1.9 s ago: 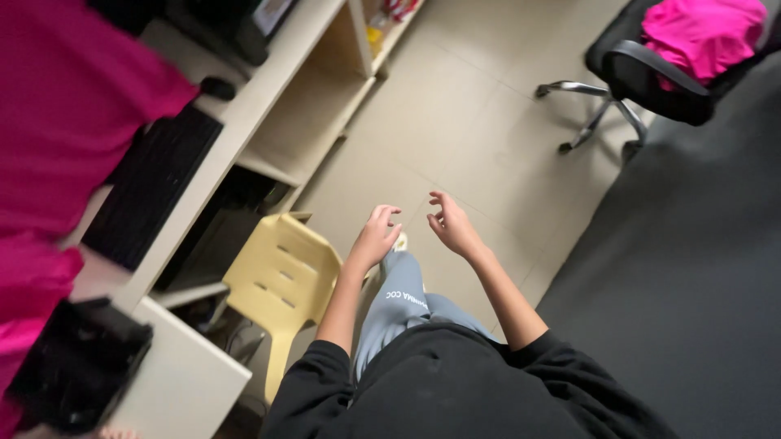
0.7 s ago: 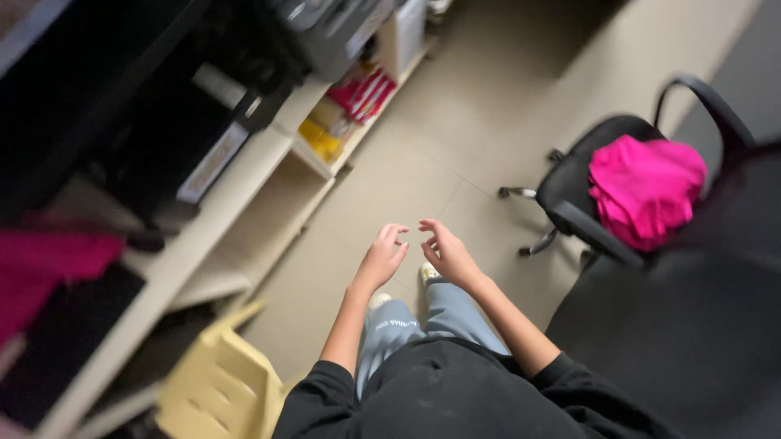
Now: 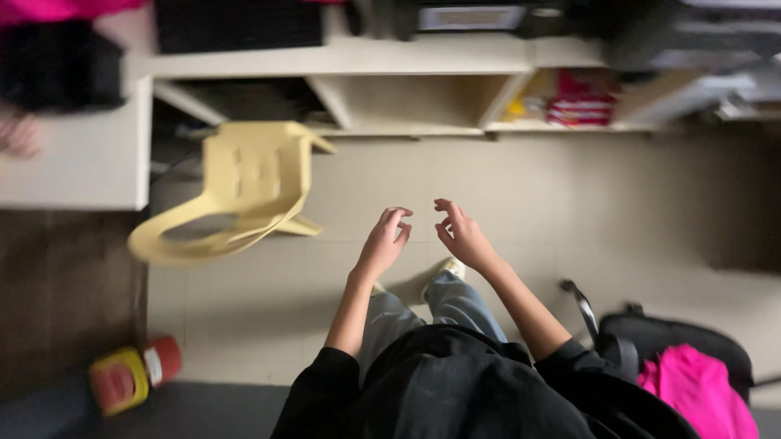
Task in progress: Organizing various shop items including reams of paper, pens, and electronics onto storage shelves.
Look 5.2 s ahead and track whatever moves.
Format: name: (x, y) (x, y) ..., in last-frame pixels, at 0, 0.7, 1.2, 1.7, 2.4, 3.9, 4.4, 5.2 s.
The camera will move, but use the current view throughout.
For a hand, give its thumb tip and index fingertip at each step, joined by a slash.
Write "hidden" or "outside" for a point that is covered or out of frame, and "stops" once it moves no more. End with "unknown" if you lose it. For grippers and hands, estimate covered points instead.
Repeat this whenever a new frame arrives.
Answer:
black plastic organizer box: (61, 67) (61, 67) (61, 67) (61, 67) (73, 68) (355, 183) (399, 133) (398, 132)
left hand: (409, 228)/(409, 215) (189, 275)/(183, 263) (91, 222)/(96, 214) (39, 133)/(23, 120) (43, 106)/(37, 105) (308, 190)/(304, 185) (355, 154)/(350, 150) (368, 150)/(363, 149)
right hand: (437, 227)/(438, 203) (226, 257)/(216, 236) (131, 192)/(126, 174) (122, 103)/(127, 83) (142, 103)/(150, 94) (393, 240)/(404, 232) (434, 182)/(443, 173) (430, 160)/(433, 153)

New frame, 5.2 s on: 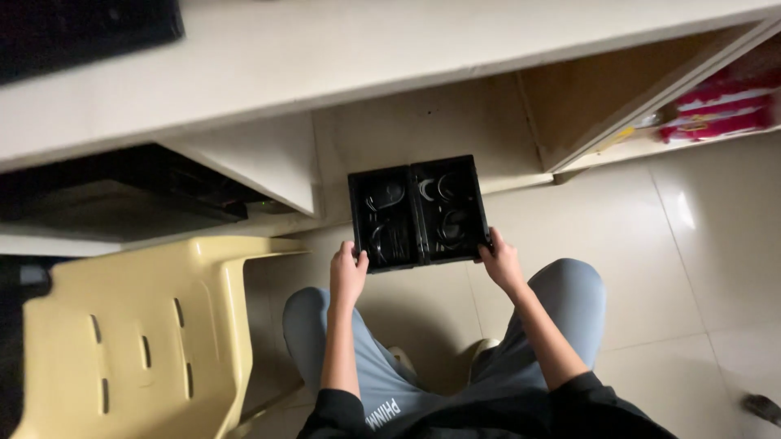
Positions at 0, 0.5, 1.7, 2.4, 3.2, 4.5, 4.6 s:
black plastic organizer box: (417, 213) (382, 186) (385, 124) (373, 122) stops
left hand: (365, 252)/(356, 253) (340, 220)/(328, 212) (371, 176)/(362, 170) (424, 256)/(412, 230) (382, 378)/(353, 327) unknown
right hand: (482, 247)/(484, 234) (434, 210)/(439, 200) (417, 178)/(430, 157) (434, 248)/(427, 212) (423, 318)/(396, 246) unknown

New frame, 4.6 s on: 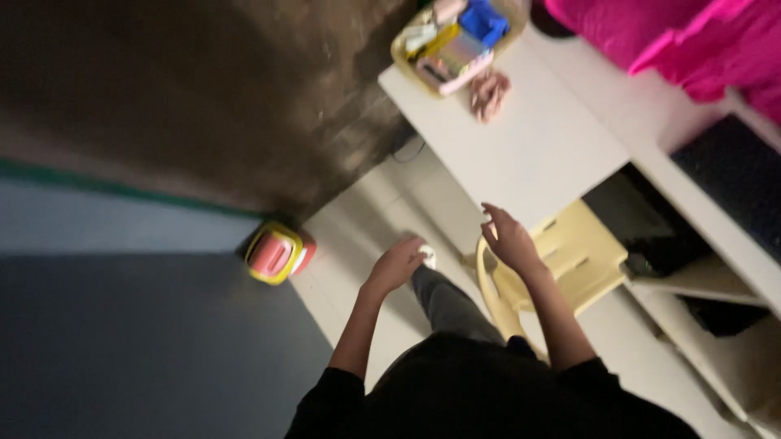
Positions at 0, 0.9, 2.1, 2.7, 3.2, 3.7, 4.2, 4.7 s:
left hand: (425, 250)/(424, 238) (422, 106)/(424, 98) (479, 202)/(489, 203) (507, 399)/(519, 404) outside outside outside outside
right hand: (484, 226)/(485, 203) (477, 111)/(488, 87) (480, 230)/(508, 233) outside outside outside outside outside

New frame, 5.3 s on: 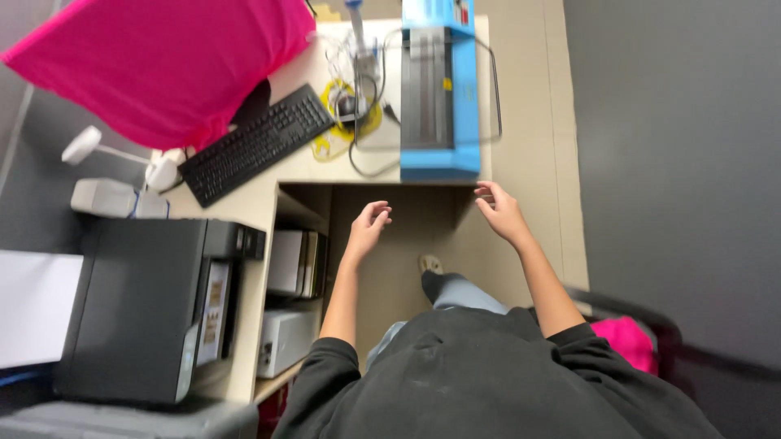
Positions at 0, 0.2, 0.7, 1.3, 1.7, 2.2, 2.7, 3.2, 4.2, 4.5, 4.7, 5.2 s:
black wire mesh tray: (439, 85) (427, 99) (416, 112) (310, 156) (196, 262) (153, 298) (130, 295) stops
black power cord: (361, 152) (361, 152) (361, 152) (361, 152) (361, 152) (361, 152) (361, 152) (361, 152) (352, 133) (347, 126) (353, 103) (366, 125)
left hand: (387, 211)/(388, 202) (374, 172)/(372, 167) (370, 151)/(372, 152) (290, 219)/(289, 219) (213, 327)/(216, 331) (176, 356)/(188, 355) (242, 263)/(248, 259) (355, 176)/(360, 176) (351, 137)/(350, 138) (343, 118)/(344, 117) (332, 101)/(330, 98) (352, 136)/(350, 131)
right hand: (477, 198)/(478, 180) (491, 151)/(493, 135) (481, 140)/(486, 127) (383, 155)/(375, 143) (260, 219)/(245, 210) (194, 236)/(188, 232) (265, 206)/(259, 196) (418, 165)/(414, 157) (398, 129)/(391, 104) (371, 120)/(368, 119) (385, 102)/(383, 106) (384, 76)/(383, 71)

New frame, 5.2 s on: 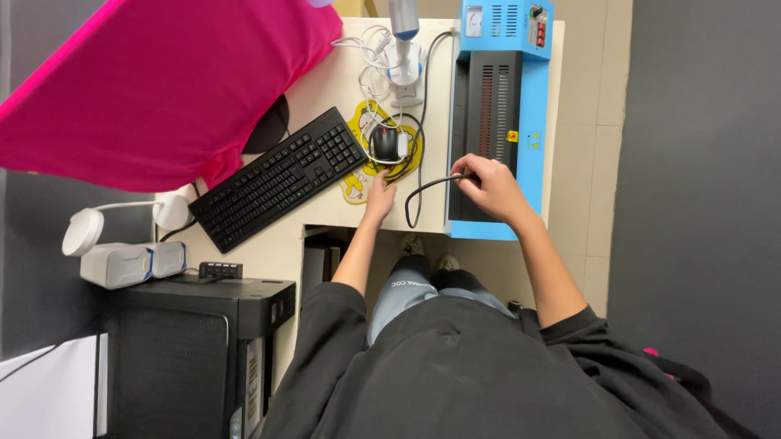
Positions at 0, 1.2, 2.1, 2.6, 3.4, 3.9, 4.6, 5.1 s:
black power cord: (417, 189) (417, 184) (429, 151) (429, 154) (419, 145) (391, 149) (407, 79) (425, 125)
left hand: (395, 185)/(390, 173) (405, 164)/(408, 141) (395, 164)/(394, 135) (395, 162)/(396, 140) (428, 165)/(445, 164) (380, 95)/(391, 84) (413, 62)/(419, 8) (471, 125)/(481, 124)
right hand: (461, 180)/(458, 173) (424, 167)/(425, 174) (459, 146)/(464, 143) (458, 151)/(462, 139) (451, 153)/(438, 132) (412, 191)/(415, 186) (434, 143)/(436, 145) (484, 115)/(492, 108)

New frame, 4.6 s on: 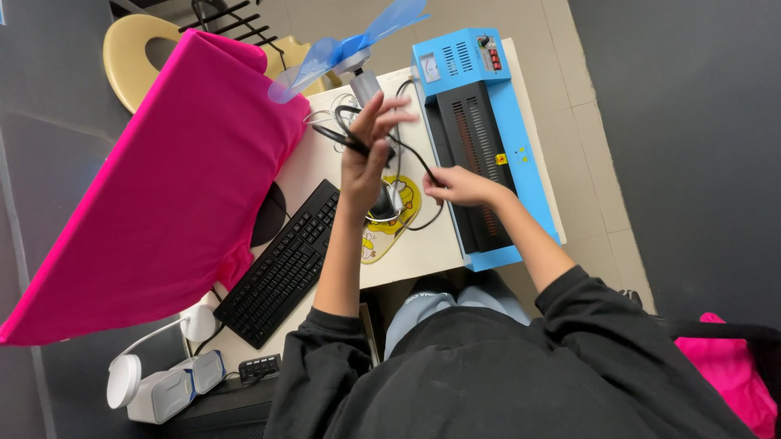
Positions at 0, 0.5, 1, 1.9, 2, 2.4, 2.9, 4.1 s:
black power cord: (384, 146) (414, 182) (467, 181) (434, 193) (436, 194) (449, 179) (438, 138) (435, 130)
left hand: (388, 141)/(380, 94) (458, 169)/(466, 163) (500, 188)/(511, 212) (460, 155)/(463, 175) (466, 158)/(469, 180) (455, 160)/(451, 185) (449, 142)/(452, 150) (438, 132)/(444, 136)
right hand: (427, 190)/(429, 189) (468, 159)/(473, 150) (465, 154)/(463, 143) (471, 160)/(452, 154) (455, 159)/(450, 150) (454, 169)/(434, 163) (450, 126)/(439, 123) (504, 105)/(484, 101)

